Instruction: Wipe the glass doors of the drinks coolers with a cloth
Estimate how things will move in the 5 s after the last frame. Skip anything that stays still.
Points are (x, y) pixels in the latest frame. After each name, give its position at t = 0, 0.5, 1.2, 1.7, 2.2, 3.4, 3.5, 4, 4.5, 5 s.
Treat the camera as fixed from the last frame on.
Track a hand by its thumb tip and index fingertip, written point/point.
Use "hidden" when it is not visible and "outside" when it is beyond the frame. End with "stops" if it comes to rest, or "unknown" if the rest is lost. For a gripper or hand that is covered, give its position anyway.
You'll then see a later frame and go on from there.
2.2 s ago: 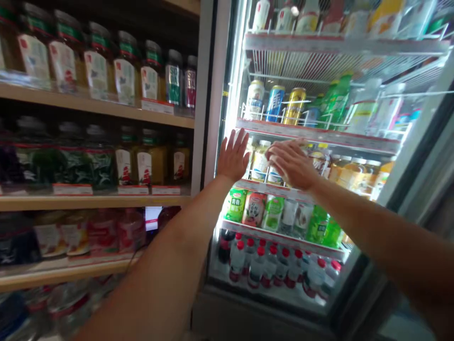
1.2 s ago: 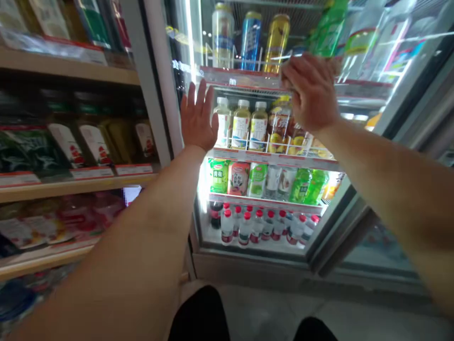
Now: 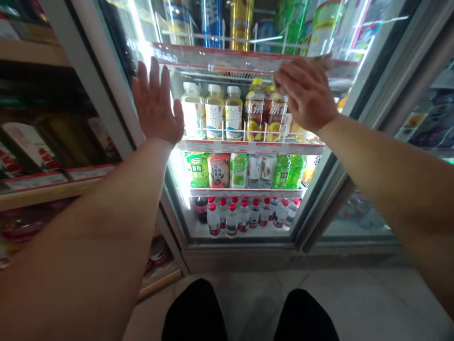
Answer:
patterned cleaning cloth: (304, 70) (353, 45) (365, 70) (307, 76) (281, 74) (259, 79) (275, 40) (281, 36) (268, 50) (224, 85)
left hand: (184, 106)/(167, 69) (179, 105)/(167, 68) (185, 104)/(167, 68) (183, 101)/(167, 71) (185, 102)/(168, 70) (183, 103)/(171, 72) (181, 104)/(171, 73) (184, 103)/(170, 74) (183, 103)/(172, 73) (182, 106)/(174, 74)
right hand: (285, 99)/(271, 80) (335, 69)/(341, 35) (346, 81)/(362, 54) (298, 82)/(293, 53) (264, 81)/(260, 56) (245, 92)/(229, 76) (249, 67)/(237, 39) (257, 51)/(248, 26) (247, 70)/(235, 43) (211, 99)/(194, 87)

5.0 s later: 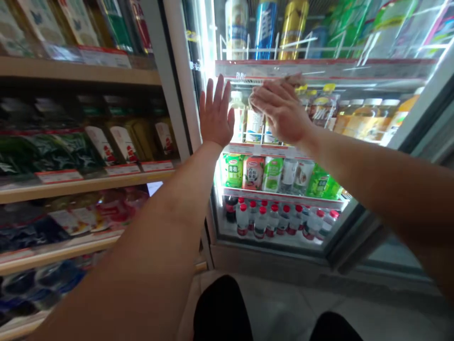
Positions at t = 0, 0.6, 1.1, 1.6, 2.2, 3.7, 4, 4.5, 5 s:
patterned cleaning cloth: (277, 91) (319, 48) (350, 43) (323, 120) (344, 144) hidden hidden hidden hidden
glass cooler door: (287, 118) (287, 118) (287, 118) (287, 118) (287, 118) outside outside hidden hidden
right hand: (263, 104)/(248, 94) (290, 75)/(280, 54) (316, 63)/(313, 43) (312, 131)/(298, 123) (338, 159)/(321, 152) unknown

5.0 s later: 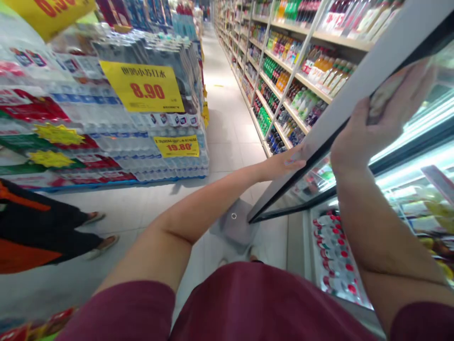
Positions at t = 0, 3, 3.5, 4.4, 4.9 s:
patterned cleaning cloth: (387, 95) hidden (347, 96) (435, 18) outside
glass cooler door: (348, 152) (285, 147) (367, 82) (385, 72) (396, 65)

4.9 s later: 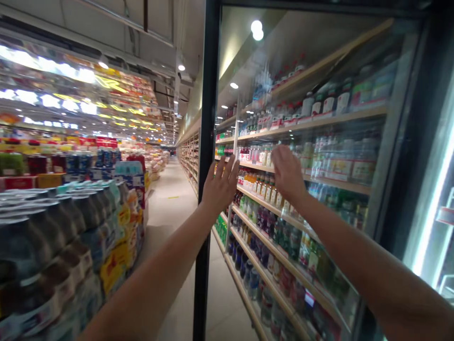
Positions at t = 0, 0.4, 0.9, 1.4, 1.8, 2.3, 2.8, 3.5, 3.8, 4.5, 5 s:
patterned cleaning cloth: (279, 154) (260, 193) (272, 172) (298, 126) (279, 138) (258, 164) (280, 146) (288, 121) (256, 122) (275, 139) (327, 143)
glass cooler door: (302, 185) (304, 183) (297, 185) (301, 174) (294, 170) (293, 173) (299, 177) (301, 180) (300, 180) (289, 169) (277, 168)
left hand: (234, 178)/(240, 161) (233, 152)/(241, 135) (233, 154)/(241, 138) (234, 155)/(239, 138) (231, 153)/(236, 138) (230, 153)/(237, 138) (232, 158)/(241, 144) (230, 160)/(242, 145) (232, 160)/(241, 145) (240, 154)/(239, 139) (239, 154)/(242, 140)
right hand: (280, 167)/(270, 151) (276, 192)/(257, 183) (278, 184)/(263, 171) (286, 143)/(280, 128) (271, 153)/(264, 141) (265, 169)/(255, 160) (276, 161)/(266, 148) (279, 133)/(274, 122) (259, 130)/(250, 118) (281, 144)/(270, 135) (322, 152)/(313, 139)

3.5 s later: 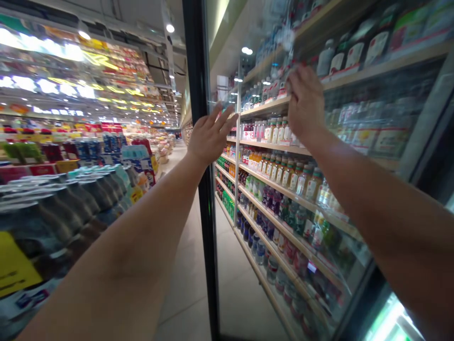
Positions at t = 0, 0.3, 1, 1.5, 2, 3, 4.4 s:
patterned cleaning cloth: (297, 78) (255, 83) (279, 105) (348, 105) (337, 104) (287, 114) (248, 122)
glass cooler door: (309, 156) (308, 156) (301, 146) (291, 148) (285, 150) (288, 158) (293, 150)
left hand: (225, 135)/(238, 116) (227, 135)/(237, 116) (237, 128)/(235, 108) (235, 128)/(238, 108) (240, 130)/(243, 110) (241, 137)/(246, 111) (251, 141)/(251, 123)
right hand: (284, 97)/(278, 81) (260, 94)/(248, 78) (286, 112)/(273, 100) (340, 119)/(329, 102) (318, 119)/(309, 104) (288, 125)/(275, 104) (266, 125)/(262, 90)

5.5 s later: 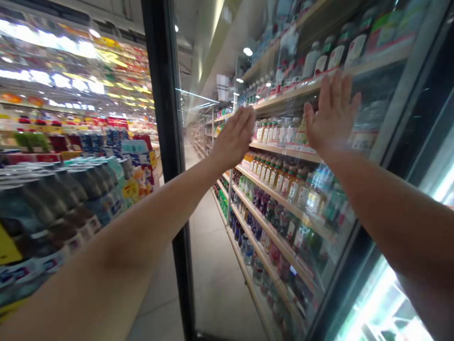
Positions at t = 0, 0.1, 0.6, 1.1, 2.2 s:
patterned cleaning cloth: (245, 121) (253, 122) (242, 86) (228, 84) (257, 109)
left hand: (246, 131)/(250, 108) (250, 129)/(259, 109) (250, 100)/(253, 77) (242, 104)/(245, 81) (257, 121)/(270, 101)

